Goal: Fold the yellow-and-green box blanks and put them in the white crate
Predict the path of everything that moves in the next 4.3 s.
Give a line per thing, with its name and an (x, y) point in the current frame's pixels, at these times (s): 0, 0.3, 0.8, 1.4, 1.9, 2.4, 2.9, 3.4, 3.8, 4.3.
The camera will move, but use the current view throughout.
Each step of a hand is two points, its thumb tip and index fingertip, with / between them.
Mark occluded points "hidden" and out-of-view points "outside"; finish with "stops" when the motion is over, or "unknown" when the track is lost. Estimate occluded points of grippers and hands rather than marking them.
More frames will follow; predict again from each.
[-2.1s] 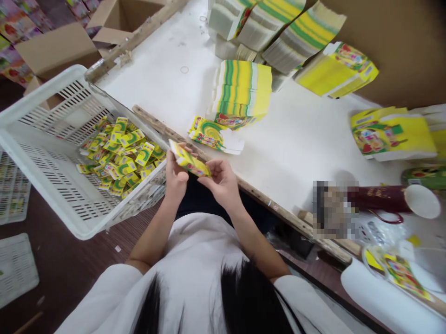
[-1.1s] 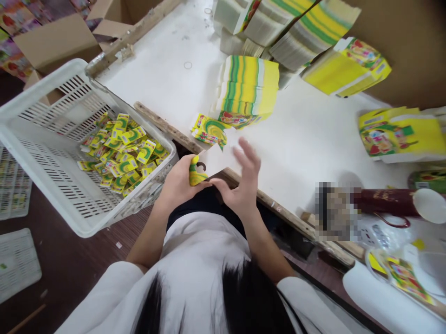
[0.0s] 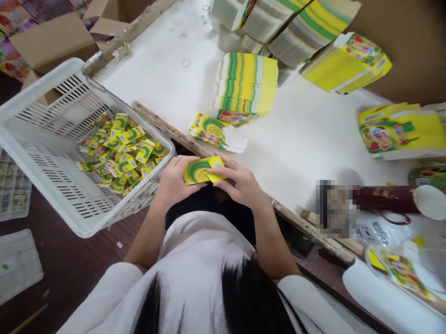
yellow-and-green box blank: (203, 171) (192, 158) hidden hidden hidden hidden hidden hidden hidden hidden
yellow-and-green box blank: (213, 133) (213, 133) (211, 128) (181, 159) (186, 159) (200, 167) (207, 176) (203, 165) (202, 167) (142, 150)
left hand: (206, 182)/(201, 162) (191, 169)/(177, 148) (197, 167)/(184, 148) (172, 160)/(187, 158) (184, 158)/(182, 158) (208, 191)/(198, 150) (210, 184)/(211, 166) (202, 176)/(195, 158) (205, 178)/(199, 159) (160, 159)/(135, 141)
right hand: (212, 182)/(205, 172) (205, 168)/(214, 141) (223, 146)/(228, 131) (190, 187)/(201, 170) (200, 172)/(202, 169) (208, 176)/(199, 183) (206, 169)/(204, 150) (211, 170)/(205, 152) (207, 178)/(202, 168) (218, 142)/(216, 133)

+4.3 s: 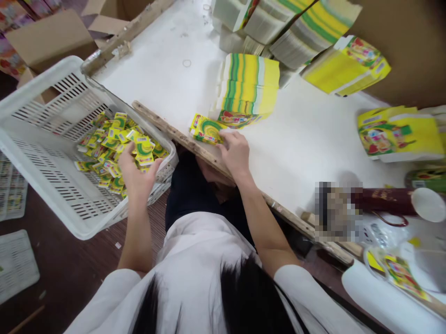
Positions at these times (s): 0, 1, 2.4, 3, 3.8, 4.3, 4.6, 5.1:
yellow-and-green box blank: (209, 131) (189, 161) (213, 171) (210, 171) hidden hidden hidden hidden
yellow-and-green box blank: hidden (212, 132) (212, 132) (212, 132) (208, 134) (193, 172) (193, 180) (174, 167)
left hand: (161, 160)/(136, 141) (187, 158)/(183, 154) (212, 181)/(204, 156) (210, 181)/(205, 161) (196, 169)/(189, 156) (198, 168)/(210, 151) (201, 174)/(212, 157) (177, 160)/(187, 155)
right hand: (220, 143)/(217, 133) (207, 169)/(206, 166) (223, 169)/(215, 152) (216, 179)/(210, 171) (224, 149)/(221, 136) (203, 180)/(217, 173) (201, 180)/(212, 170) (184, 198)/(196, 173)

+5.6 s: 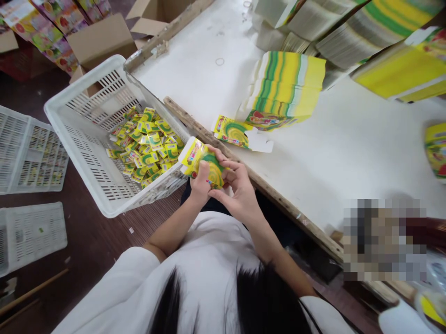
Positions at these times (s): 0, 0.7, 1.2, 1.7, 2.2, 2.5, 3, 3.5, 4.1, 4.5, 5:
yellow-and-green box blank: (203, 164) (236, 152) (244, 172) (238, 173) (228, 166) (230, 166) hidden hidden hidden hidden hidden
yellow-and-green box blank: (237, 134) (237, 134) (237, 134) (237, 134) (237, 134) (237, 134) (234, 131) (206, 157) (215, 157) (226, 155) (237, 176)
left hand: (199, 160)/(221, 154) (214, 164)/(195, 143) (245, 193)/(239, 158) (235, 186)/(238, 160) (231, 178)/(225, 157) (232, 178)/(227, 156) (195, 153)/(174, 133) (218, 163)/(217, 149) (213, 157)/(213, 152) (233, 178)/(216, 136) (242, 189)/(242, 159)
right hand: (206, 191)/(220, 167) (251, 162)/(244, 157) (248, 169)/(262, 140) (230, 178)/(231, 153) (237, 175)/(232, 159) (234, 176)/(229, 167) (241, 139)/(243, 129) (217, 171)/(230, 153) (227, 168)/(231, 165) (242, 163)/(232, 168) (236, 169)/(229, 149)

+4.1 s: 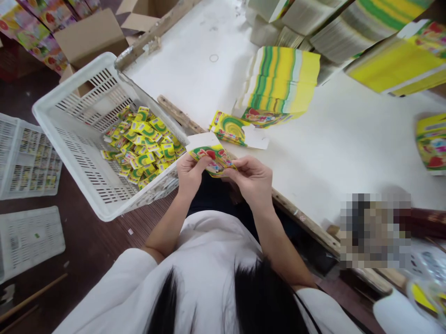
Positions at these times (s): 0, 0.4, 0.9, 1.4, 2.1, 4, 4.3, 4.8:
yellow-and-green box blank: (211, 158) (222, 155) (234, 176) (227, 168) (226, 163) (151, 167) stops
yellow-and-green box blank: (233, 130) (233, 130) (233, 130) (233, 130) (233, 130) (207, 161) (198, 162) (211, 156)
left hand: (209, 157)/(209, 152) (230, 179)/(211, 136) (239, 189)/(239, 158) (231, 180)/(224, 150) (229, 177)/(224, 156) (197, 155)/(216, 144) (199, 157)/(206, 154) (210, 152)/(209, 154)
right hand: (224, 168)/(228, 165) (238, 162)/(229, 168) (232, 169)/(225, 148) (230, 173)/(221, 156) (232, 173)/(225, 164) (208, 188)/(219, 175) (206, 185)/(211, 168) (219, 176)/(219, 171)

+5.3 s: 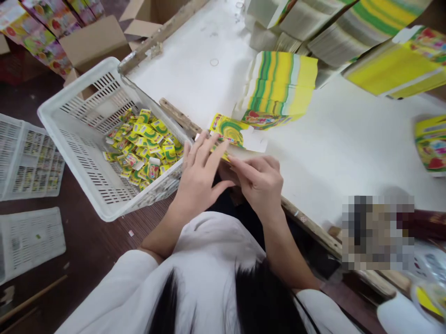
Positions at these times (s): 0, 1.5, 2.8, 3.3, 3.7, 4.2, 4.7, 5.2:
yellow-and-green box blank: (224, 151) (236, 169) (226, 170) (227, 170) (232, 164) (231, 164) (232, 165) (222, 162)
left hand: (232, 181)/(229, 150) (241, 185)/(236, 149) (227, 183)/(231, 162) (229, 183)/(234, 158) (230, 176)/(229, 158) (233, 176)/(228, 156) (231, 176)/(229, 157) (225, 173)/(221, 160)
right hand: (237, 165)/(225, 162) (236, 163)/(231, 143) (225, 179)/(218, 173) (226, 181)/(222, 172) (232, 170)/(235, 160) (231, 173)/(240, 145) (229, 174)/(238, 149) (246, 155)/(240, 145)

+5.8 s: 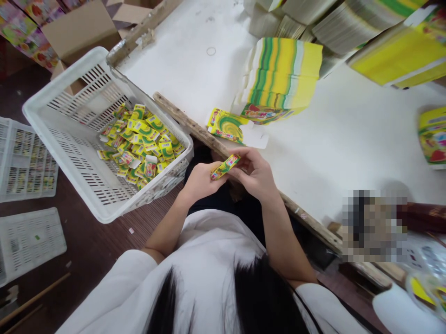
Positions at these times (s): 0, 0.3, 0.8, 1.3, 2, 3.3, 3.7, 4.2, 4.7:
yellow-and-green box blank: (226, 166) (229, 161) (231, 163) (231, 165) (248, 151) (284, 156) stops
yellow-and-green box blank: (231, 127) (231, 127) (231, 127) (231, 127) (231, 127) (215, 124) (179, 143) (213, 136) (221, 151)
left hand: (227, 175)/(225, 178) (229, 174)/(226, 166) (231, 183)/(232, 170) (233, 189)/(226, 162) (226, 170)/(212, 141) (203, 149)/(200, 139) (155, 130)/(180, 136) (188, 139)/(176, 131) (220, 166)/(212, 142)
right hand: (225, 170)/(229, 154) (236, 161)/(246, 155) (242, 159)/(248, 150) (249, 170)/(243, 145) (270, 150)/(271, 140) (219, 148)/(226, 133) (187, 176)/(195, 157) (228, 146)/(221, 144) (234, 153)/(256, 124)

